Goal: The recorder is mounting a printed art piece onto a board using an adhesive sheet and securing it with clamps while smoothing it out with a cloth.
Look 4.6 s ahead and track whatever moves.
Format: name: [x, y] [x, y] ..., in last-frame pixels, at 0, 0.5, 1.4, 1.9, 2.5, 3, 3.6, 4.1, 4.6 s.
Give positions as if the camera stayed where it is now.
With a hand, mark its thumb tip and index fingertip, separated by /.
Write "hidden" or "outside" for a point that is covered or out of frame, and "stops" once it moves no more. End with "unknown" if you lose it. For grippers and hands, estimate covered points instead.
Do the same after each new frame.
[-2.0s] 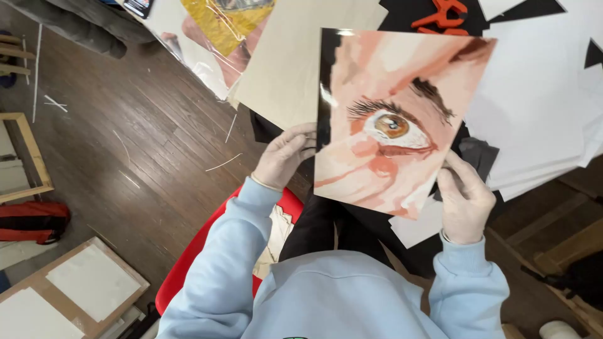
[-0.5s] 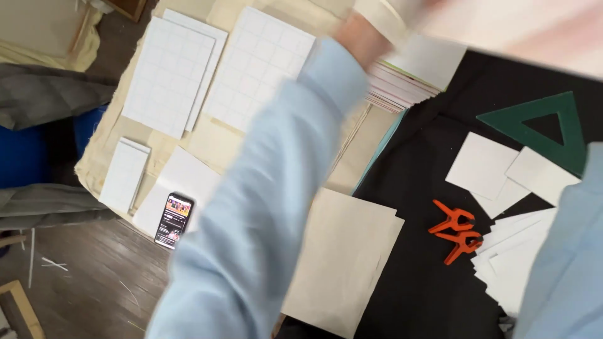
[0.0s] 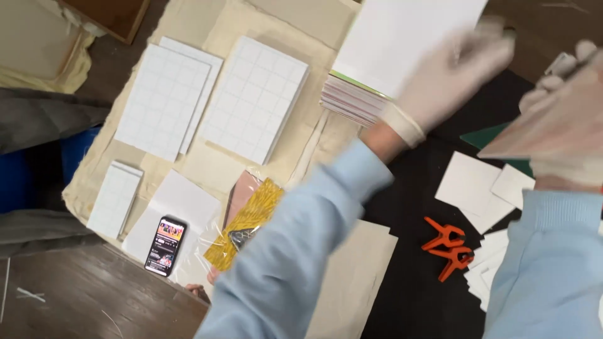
eye art print on board: [562, 118] [453, 52] [455, 78] [408, 101] [408, 101] hidden hidden hidden hidden
white adhesive board with green grid backing: [256, 99] [256, 99] [256, 99] [256, 99] [242, 182] [327, 193] [467, 330] outside outside
left hand: [505, 56]/[503, 42] [420, 2]/[408, 15] unknown
right hand: outside/[589, 42] [513, 26]/[529, 9] [520, 54]/[535, 43] [483, 228]/[473, 221] [497, 335]/[488, 323] outside outside outside outside

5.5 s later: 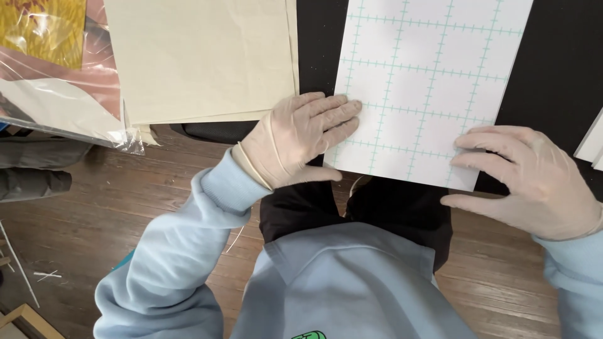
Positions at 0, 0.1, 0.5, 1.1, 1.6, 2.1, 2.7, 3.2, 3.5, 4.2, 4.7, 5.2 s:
white adhesive board with green grid backing: [424, 71] [425, 69] [429, 72] [417, 63] [416, 61] [418, 64] [413, 66] [422, 67] [418, 67] [422, 67] [430, 73] [433, 76]
left hand: [335, 180]/[355, 116] [341, 179]/[356, 113] [351, 176]/[360, 114] [374, 177]/[377, 112] [371, 177]/[379, 112] [374, 174]/[383, 111] [366, 174]/[382, 113] [378, 175]/[387, 112] [375, 176]/[385, 111] [374, 182]/[386, 114] [356, 182]/[390, 116] [360, 181]/[386, 122]
right hand: [451, 201]/[460, 161] [446, 200]/[459, 159] [443, 200]/[460, 157] [405, 180]/[423, 139] [431, 185]/[437, 140] [453, 185]/[449, 144] [460, 182]/[457, 143] [412, 181]/[443, 131] [403, 180]/[437, 131] [391, 174]/[444, 131] [390, 168]/[450, 133] [403, 166]/[454, 138]

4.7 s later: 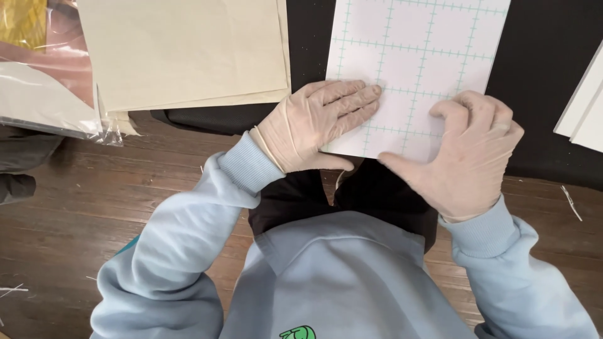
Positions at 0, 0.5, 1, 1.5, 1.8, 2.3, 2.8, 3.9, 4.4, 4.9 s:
white adhesive board with green grid backing: [415, 52] [418, 55] [419, 56] [433, 57] [434, 58] [421, 52] [425, 52] [415, 54] stops
left hand: [350, 169]/[378, 99] [353, 168]/[374, 106] [342, 170]/[371, 108] [340, 157]/[367, 105] [338, 162]/[370, 109] [337, 143]/[349, 116] [330, 137]/[326, 136] [358, 149]/[354, 134] [352, 140]/[344, 138] [360, 146]/[350, 139]
right hand: [383, 153]/[439, 111] [395, 150]/[444, 117] [401, 153]/[445, 117] [412, 154]/[458, 121] [414, 154]/[458, 120] [417, 163]/[447, 112] [435, 165]/[447, 123] [363, 151]/[372, 142] [397, 165]/[401, 155] [398, 156]/[406, 151]

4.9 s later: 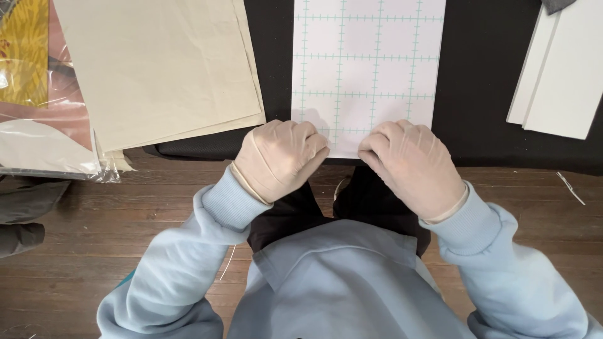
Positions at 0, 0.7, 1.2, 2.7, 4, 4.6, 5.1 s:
white adhesive board with green grid backing: [367, 58] [354, 59] [352, 60] [353, 67] [352, 79] stops
left hand: [326, 149]/[316, 144] [338, 149]/[330, 144] [339, 152]/[327, 147] [337, 159]/[335, 146] [369, 218]/[354, 160] [362, 218]/[350, 160] [360, 219]/[349, 164]
right hand: [363, 155]/[370, 150] [385, 163]/[388, 154] [385, 149]/[392, 143] [385, 156]/[388, 151] [384, 158]/[385, 152] [361, 209]/[365, 167] [354, 215]/[359, 166]

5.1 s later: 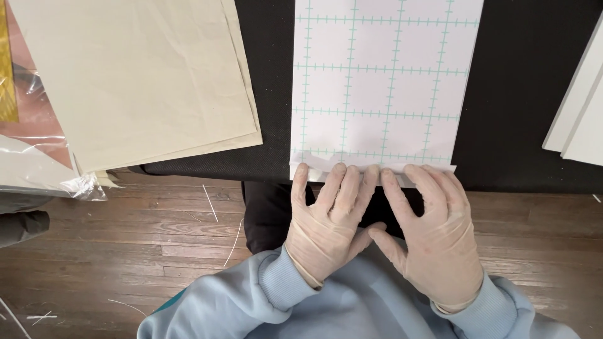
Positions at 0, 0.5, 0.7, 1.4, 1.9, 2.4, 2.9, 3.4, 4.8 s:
white adhesive board with green grid backing: [383, 71] [381, 72] [385, 76] [388, 78] [380, 77] [391, 79] [394, 78] [399, 82] [472, 127]
left hand: [376, 229]/[372, 172] [373, 231]/[366, 175] [376, 228]/[364, 170] [374, 229]/[365, 170] [371, 227]/[360, 167] [366, 231]/[363, 170] [368, 230]/[362, 170] [379, 236]/[369, 175] [409, 216]/[416, 201]
right hand: [371, 228]/[384, 177] [372, 225]/[385, 175] [372, 227]/[389, 177] [371, 230]/[396, 177] [364, 233]/[389, 177] [366, 234]/[394, 179] [381, 238]/[413, 181] [430, 239]/[452, 191] [440, 239]/[429, 221]

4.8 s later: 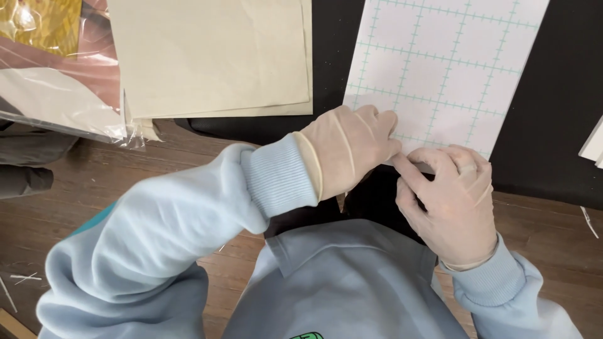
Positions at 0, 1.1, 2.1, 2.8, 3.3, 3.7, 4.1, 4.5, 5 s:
white adhesive board with green grid backing: [438, 62] [465, 80] [411, 81] [397, 62] [351, 18] [344, 10] [402, 9] [473, 8] [470, 28]
white board strip: [588, 99] [588, 99] [588, 99] [588, 99] [588, 99] outside [461, 165] [438, 155] [441, 159]
left hand: [377, 155]/[385, 141] [409, 148]/[409, 125] [369, 196]/[369, 170] [349, 147]/[349, 112] [301, 117]/[295, 62] [290, 103]/[281, 37] [320, 49]/outside [383, 59]/outside [392, 77]/[376, 10]
right hand: [406, 182]/[396, 160] [331, 186]/[329, 173] outside [468, 187]/[470, 153] outside [581, 169]/outside [537, 222]/[532, 178] [498, 192]/[500, 145] [491, 180]/[525, 142]

